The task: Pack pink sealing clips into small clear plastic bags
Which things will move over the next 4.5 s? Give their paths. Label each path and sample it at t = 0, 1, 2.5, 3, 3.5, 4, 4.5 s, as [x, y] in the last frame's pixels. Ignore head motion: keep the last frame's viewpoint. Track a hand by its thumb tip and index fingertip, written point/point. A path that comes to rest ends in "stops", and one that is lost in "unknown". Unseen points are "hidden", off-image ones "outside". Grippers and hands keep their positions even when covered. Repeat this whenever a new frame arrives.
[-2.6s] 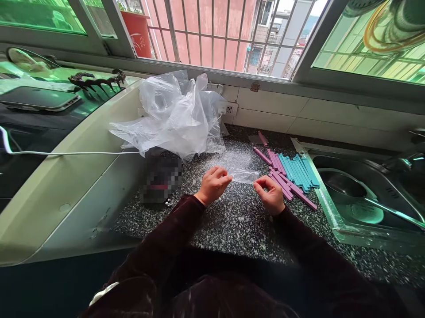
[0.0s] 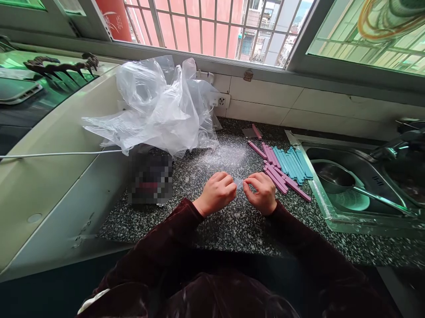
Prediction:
small clear plastic bag: [240, 186] [240, 188] [233, 185] [231, 193] [233, 196] [234, 200] [234, 189]
left hand: [235, 187]/[232, 190] [236, 188]/[232, 192] [229, 178]/[227, 183] [232, 179]/[227, 183] [232, 183]/[227, 186] [235, 188]/[231, 189] [232, 182]/[229, 186]
right hand: [244, 182]/[243, 185] [246, 182]/[249, 189] [245, 184]/[246, 189] [240, 187]/[241, 187] [241, 188]/[242, 193] [238, 189]/[240, 194] [244, 178]/[245, 180]

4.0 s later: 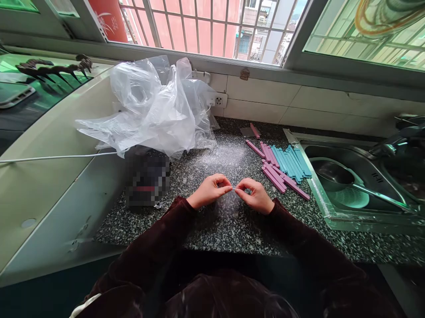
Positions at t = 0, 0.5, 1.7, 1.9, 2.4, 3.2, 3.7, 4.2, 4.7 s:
small clear plastic bag: [232, 200] [232, 189] [219, 181] [218, 184] [221, 188] [226, 191] stops
pink sealing clip: [256, 149] [256, 149] [236, 156] [233, 163] [227, 176] stops
left hand: [232, 188]/[229, 189] [229, 182]/[226, 186] [217, 173]/[219, 174] [219, 173]/[220, 175] [220, 179]/[225, 178] [229, 177]/[224, 184] [217, 167]/[222, 186] [223, 170]/[224, 184] [221, 168]/[222, 183]
right hand: [235, 189]/[238, 193] [242, 178]/[243, 180] [240, 159]/[243, 160] [238, 167]/[240, 168] [235, 180]/[237, 181] [233, 184]/[234, 181] stops

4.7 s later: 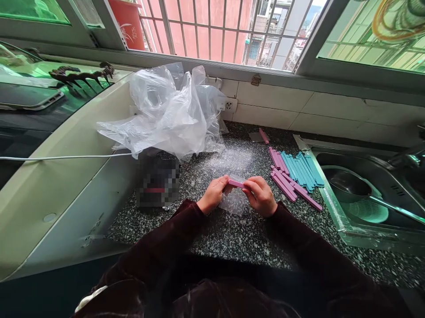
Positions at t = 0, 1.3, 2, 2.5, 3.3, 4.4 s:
small clear plastic bag: [233, 199] [233, 196] [232, 194] [230, 193] [227, 190] [224, 186]
pink sealing clip: [236, 184] [236, 181] [239, 180] [241, 180] [246, 178] [251, 176]
left hand: [231, 174]/[231, 188] [228, 171]/[227, 183] [226, 170]/[228, 182] [223, 169]/[224, 181] [216, 166]/[218, 177] [210, 167]/[216, 173]
right hand: [244, 189]/[240, 185] [245, 186]/[243, 182] [250, 185]/[247, 181] [253, 181]/[252, 178] [258, 180]/[259, 177] [261, 179]/[265, 173]

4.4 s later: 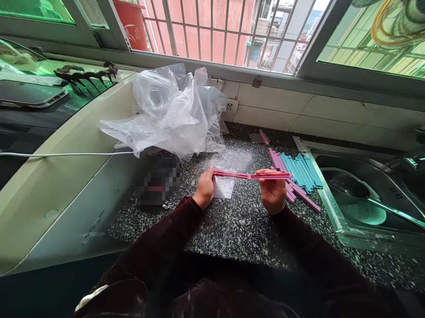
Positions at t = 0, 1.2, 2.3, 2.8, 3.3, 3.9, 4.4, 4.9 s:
small clear plastic bag: [224, 186] [222, 185] [227, 185] [233, 191] stops
left hand: [210, 167]/[216, 173] [212, 163]/[213, 174] [227, 171]/[223, 174] [235, 180]/[233, 181] [231, 174]/[231, 180] [230, 174]/[230, 179] [229, 174]/[227, 177] [229, 174]/[226, 181]
right hand: [261, 180]/[265, 174] [261, 180]/[265, 175] [252, 181]/[252, 180] [255, 179]/[255, 177] [251, 182]/[251, 180] stops

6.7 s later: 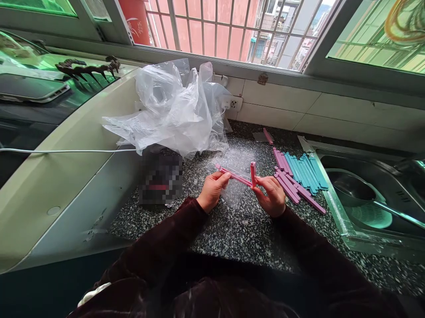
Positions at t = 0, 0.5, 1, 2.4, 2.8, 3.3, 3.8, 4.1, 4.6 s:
small clear plastic bag: [233, 189] [234, 190] [234, 190] [234, 189] [233, 189] [235, 191] [235, 191] [236, 190] [243, 184]
pink sealing clip: [244, 179] [239, 176] [237, 175] [235, 176] [235, 178] [238, 181] [238, 181] [241, 178] [248, 173]
left hand: [231, 173]/[226, 184] [233, 173]/[229, 183] [234, 174]/[232, 180] [231, 173]/[230, 180] [232, 172]/[227, 183] [237, 176]/[231, 183] [236, 176]/[231, 185] [241, 182]/[234, 186] [243, 192]/[236, 199]
right hand: [253, 186]/[254, 179] [253, 188]/[248, 180] [251, 188]/[247, 180] [251, 187]/[243, 179] [249, 189]/[248, 175] [245, 187]/[247, 190] [246, 187]/[247, 189] [249, 184]/[250, 186] [257, 179]/[257, 180]

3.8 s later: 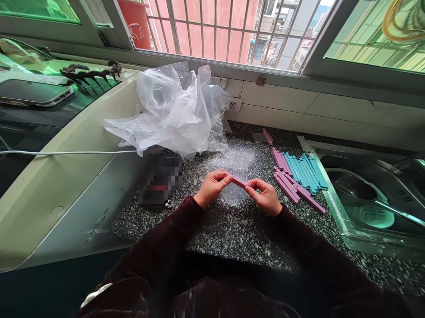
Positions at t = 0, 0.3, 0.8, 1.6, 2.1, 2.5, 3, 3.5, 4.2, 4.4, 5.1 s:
small clear plastic bag: [234, 191] [235, 190] [242, 184] [231, 186] [237, 197] [235, 193] [256, 161] [258, 138] stops
pink sealing clip: [237, 181] [240, 178] [247, 173] [235, 173] [240, 189] [238, 183] [263, 154] [263, 135] [264, 132] [265, 132] [266, 136]
left hand: [234, 176]/[230, 185] [239, 182]/[233, 186] [242, 191]/[236, 199] [232, 173]/[231, 176] [242, 190]/[238, 193] [240, 181]/[237, 184] [256, 157]/[254, 160] [257, 143]/[255, 136] [255, 140]/[254, 134] [248, 143]/[249, 139] [217, 159]/[217, 149]
right hand: [245, 187]/[247, 189] [248, 184]/[249, 186] [256, 179]/[256, 180] [240, 191]/[243, 195] [244, 186]/[246, 191] [243, 188]/[245, 184] [266, 164]/[269, 166] [264, 140]/[267, 141] [264, 137]/[269, 136] [254, 137]/[255, 136] [222, 151]/[224, 148]

